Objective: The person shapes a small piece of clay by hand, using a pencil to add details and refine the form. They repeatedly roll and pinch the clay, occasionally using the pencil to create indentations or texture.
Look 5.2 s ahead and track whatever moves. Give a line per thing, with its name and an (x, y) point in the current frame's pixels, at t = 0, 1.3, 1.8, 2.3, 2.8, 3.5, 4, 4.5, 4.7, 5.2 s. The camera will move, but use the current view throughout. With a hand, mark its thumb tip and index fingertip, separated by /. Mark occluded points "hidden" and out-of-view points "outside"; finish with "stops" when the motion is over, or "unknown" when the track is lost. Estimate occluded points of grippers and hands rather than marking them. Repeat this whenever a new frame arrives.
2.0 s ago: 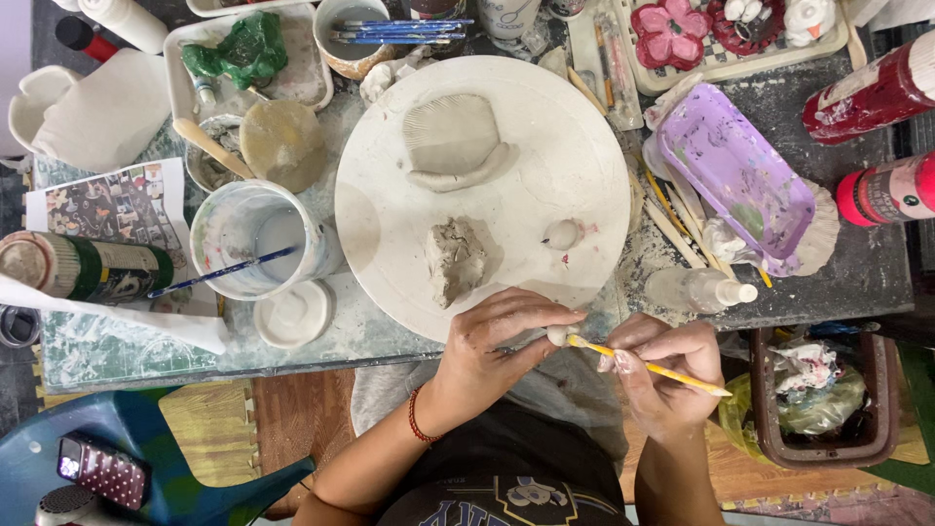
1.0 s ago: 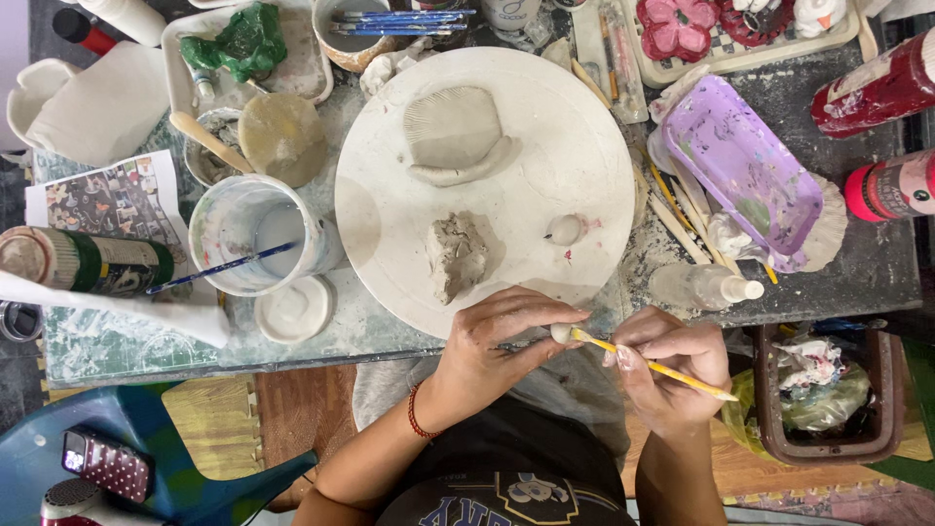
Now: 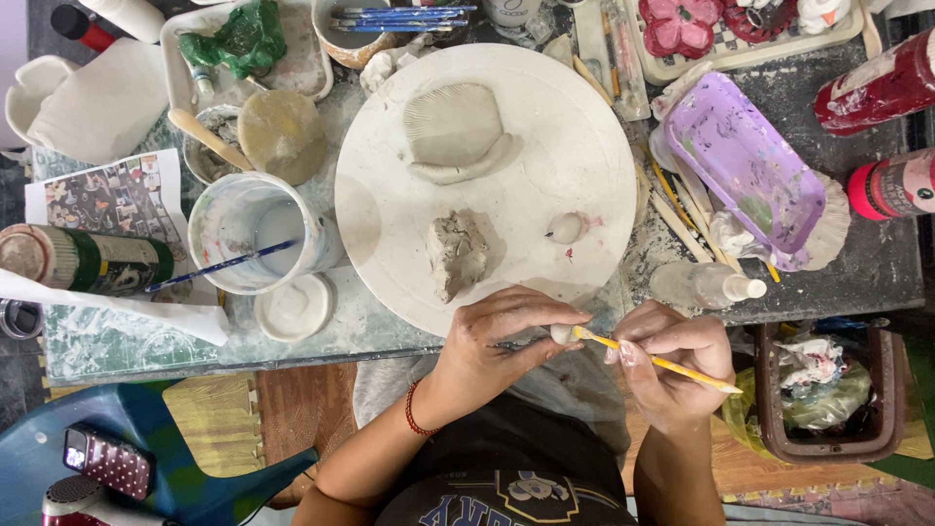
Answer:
yellow sculpting tool: (657, 362) (667, 370) (662, 367) (651, 367) (678, 369) (653, 365) (656, 359) (666, 359) (651, 341) (655, 332)
small clay piece: (564, 335) (564, 334) (563, 333) (561, 333) (560, 336) (543, 348) stops
left hand: (562, 352)/(580, 313) (564, 351)/(580, 315) (563, 350)/(579, 314) (563, 350)/(579, 314) (570, 363)/(577, 321) (548, 381)/(565, 344) (551, 375)/(565, 339) stops
right hand: (626, 341)/(656, 340) (636, 347)/(670, 349) (630, 344)/(661, 346) (620, 345)/(654, 346) (653, 346)/(682, 347) (635, 359)/(656, 349) (636, 351)/(660, 344) (657, 350)/(665, 342) (647, 337)/(653, 335) (649, 321)/(661, 322)

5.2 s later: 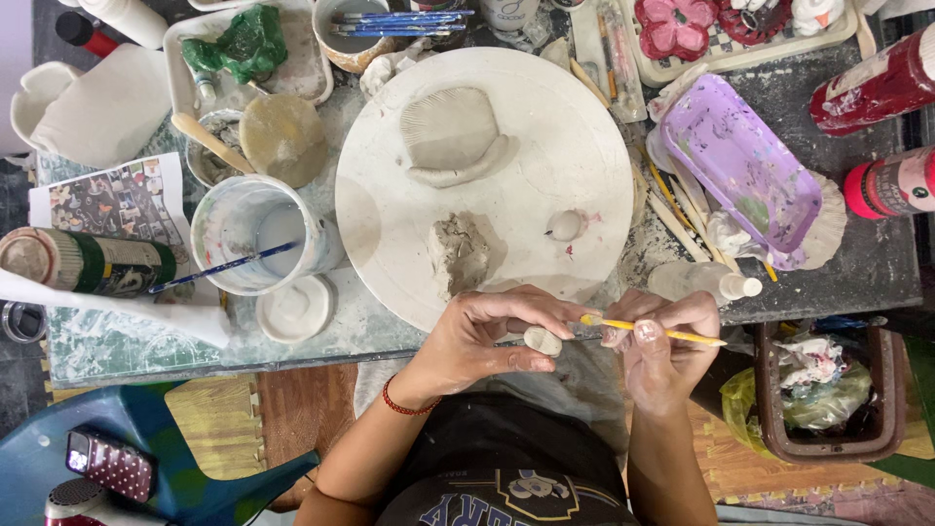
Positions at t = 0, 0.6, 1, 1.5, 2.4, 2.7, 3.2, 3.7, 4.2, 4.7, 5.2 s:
yellow sculpting tool: (653, 332) (657, 331) (658, 331) (661, 333) (651, 321) (656, 323) (682, 327) (618, 242) (594, 214) stops
right hand: (646, 321)/(659, 322) (646, 320)/(666, 321) (645, 324)/(666, 322) (646, 323)/(666, 323) (646, 312)/(655, 315) (648, 314)/(663, 317) (677, 317)/(691, 314) (604, 256)/(612, 212) (618, 268)/(613, 227) (577, 318)/(604, 317) (591, 313)/(612, 313)

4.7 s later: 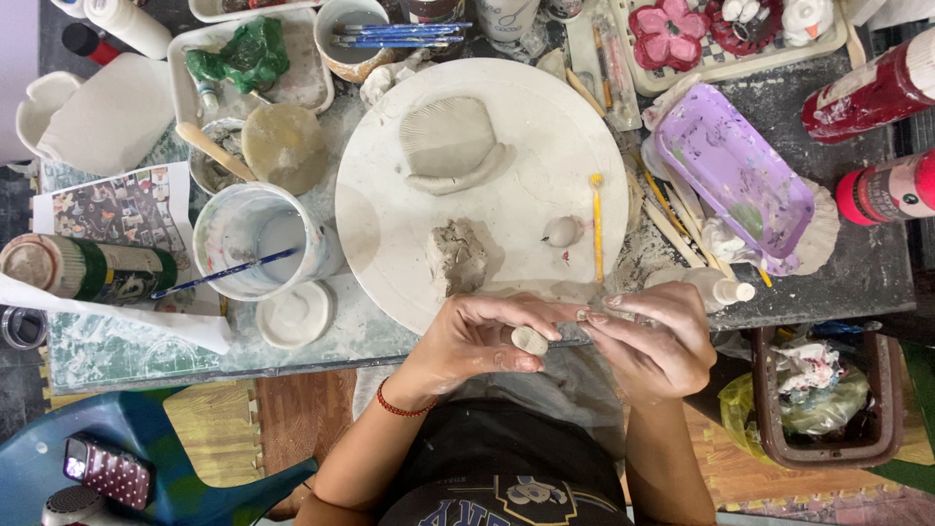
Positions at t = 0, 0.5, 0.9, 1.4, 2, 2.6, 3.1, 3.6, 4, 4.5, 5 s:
small clay piece: (529, 340) (540, 345) (545, 345) (561, 352) (560, 356) (541, 392) (539, 380) (540, 380) (539, 384) (535, 375) (532, 376)
left hand: (535, 365)/(551, 334) (546, 373)/(564, 336) (550, 377)/(565, 338) (565, 383)/(579, 340) (566, 389)/(581, 345) (538, 418)/(560, 388) (536, 403)/(553, 377) (534, 407)/(559, 371) (534, 406)/(559, 372) (532, 400)/(558, 368) (532, 403)/(552, 367)
right hand: (575, 320)/(601, 319) (588, 316)/(609, 315) (583, 318)/(602, 310) (591, 312)/(608, 304) (594, 311)/(608, 300) (478, 259)/(476, 242) (472, 261)/(451, 240) (462, 284)/(445, 252) (471, 296)/(449, 267) (474, 293)/(456, 265) (498, 284)/(488, 264)

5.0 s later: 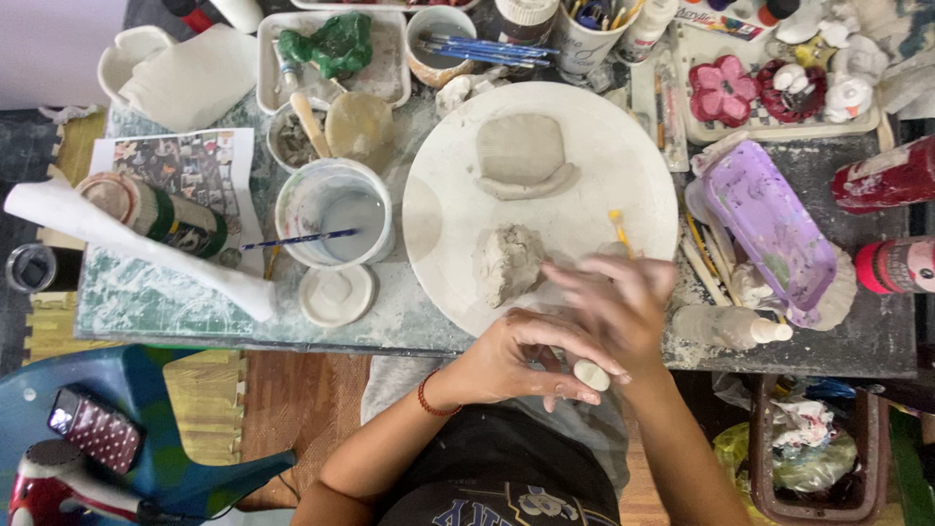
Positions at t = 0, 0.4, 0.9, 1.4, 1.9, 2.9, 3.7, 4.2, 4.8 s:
small clay piece: (592, 376) (598, 350) (596, 353) (609, 364) (611, 367) (626, 328) (625, 337) (626, 335) (613, 326)
clear spray bottle: (726, 327) (726, 327) (726, 327) (726, 327) (726, 327) (719, 367) (694, 427) (717, 441) (716, 324)
left hand: (589, 401)/(613, 368) (602, 370)/(612, 329) (598, 358)/(600, 327) (611, 377)/(622, 341) (609, 380)/(616, 349) (616, 345)/(635, 306) (623, 366)/(645, 315) (625, 362)/(642, 315) (609, 340)/(635, 306)
right hand: (553, 289)/(550, 269) (656, 363)/(656, 359) (608, 356)/(613, 335) (623, 357)/(622, 341) (636, 353)/(622, 346) (745, 390)/(813, 330) (667, 429)/(706, 409) (689, 448)/(739, 426) (703, 308)/(772, 313)

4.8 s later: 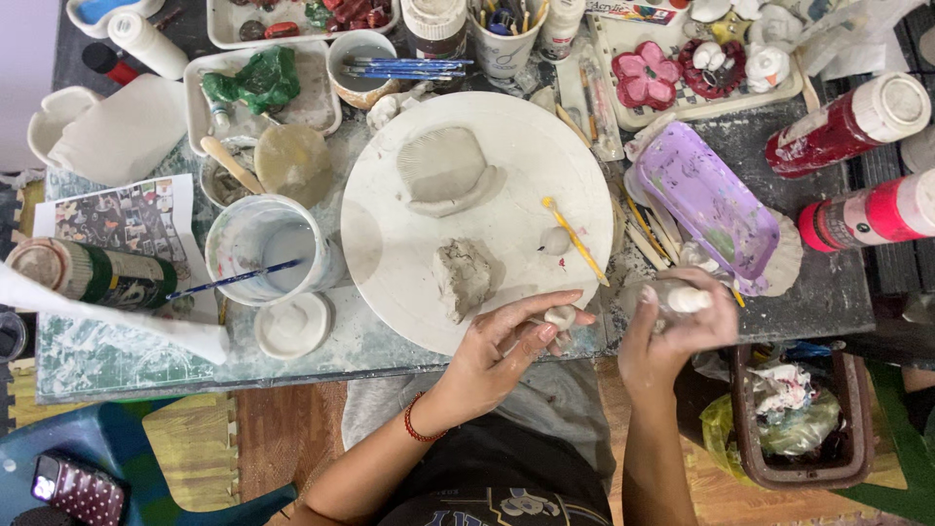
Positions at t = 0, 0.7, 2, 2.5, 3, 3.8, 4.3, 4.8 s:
small clay piece: (560, 317) (566, 336) (568, 352) (564, 356) (567, 351) (572, 363) (572, 359) (564, 371)
left hand: (556, 331)/(578, 294) (562, 354)/(570, 295) (569, 383)/(577, 316) (568, 393)/(576, 326) (566, 390)/(583, 332) (560, 371)/(573, 347) (557, 373)/(575, 343) (570, 396)/(572, 375)
right hand: (653, 286)/(712, 283) (572, 380)/(575, 319) (602, 414)/(571, 354) (605, 401)/(582, 367) (553, 363)/(568, 364) (549, 380)/(592, 352) (542, 374)/(566, 346) (545, 383)/(565, 357)

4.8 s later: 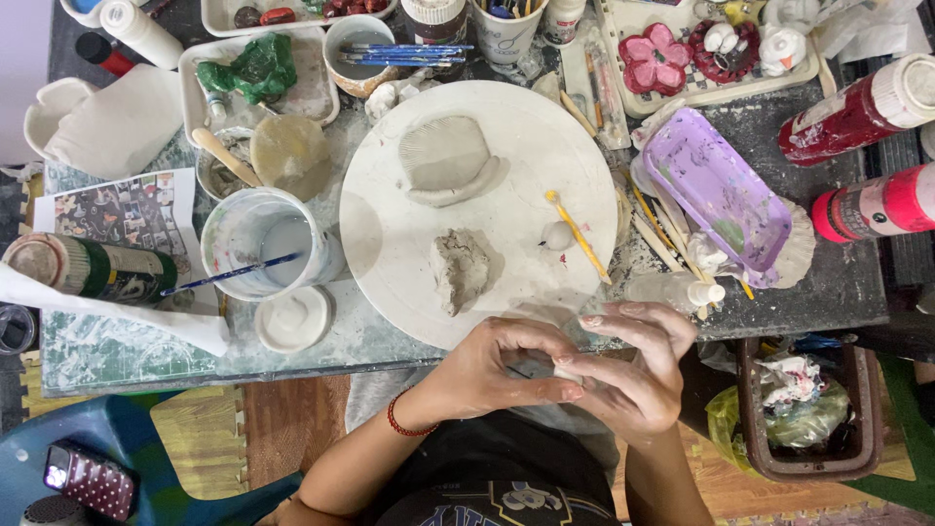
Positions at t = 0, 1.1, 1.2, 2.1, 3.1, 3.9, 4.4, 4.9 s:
small clay piece: (567, 371) (577, 385) (579, 383) (578, 415) (577, 411) (577, 411) (573, 411) (581, 398)
left hand: (572, 398)/(575, 375) (569, 395)/(562, 361) (570, 392)/(567, 359) (566, 434)/(583, 405) (572, 443)/(582, 384) (564, 428)/(576, 382) (564, 408)/(577, 383) (569, 430)/(588, 378)
right hand: (547, 383)/(568, 358) (577, 401)/(578, 352) (582, 404)/(584, 359) (610, 416)/(587, 393) (607, 416)/(572, 402) (610, 410)/(545, 379) (603, 418)/(560, 389) (606, 406)/(562, 379)

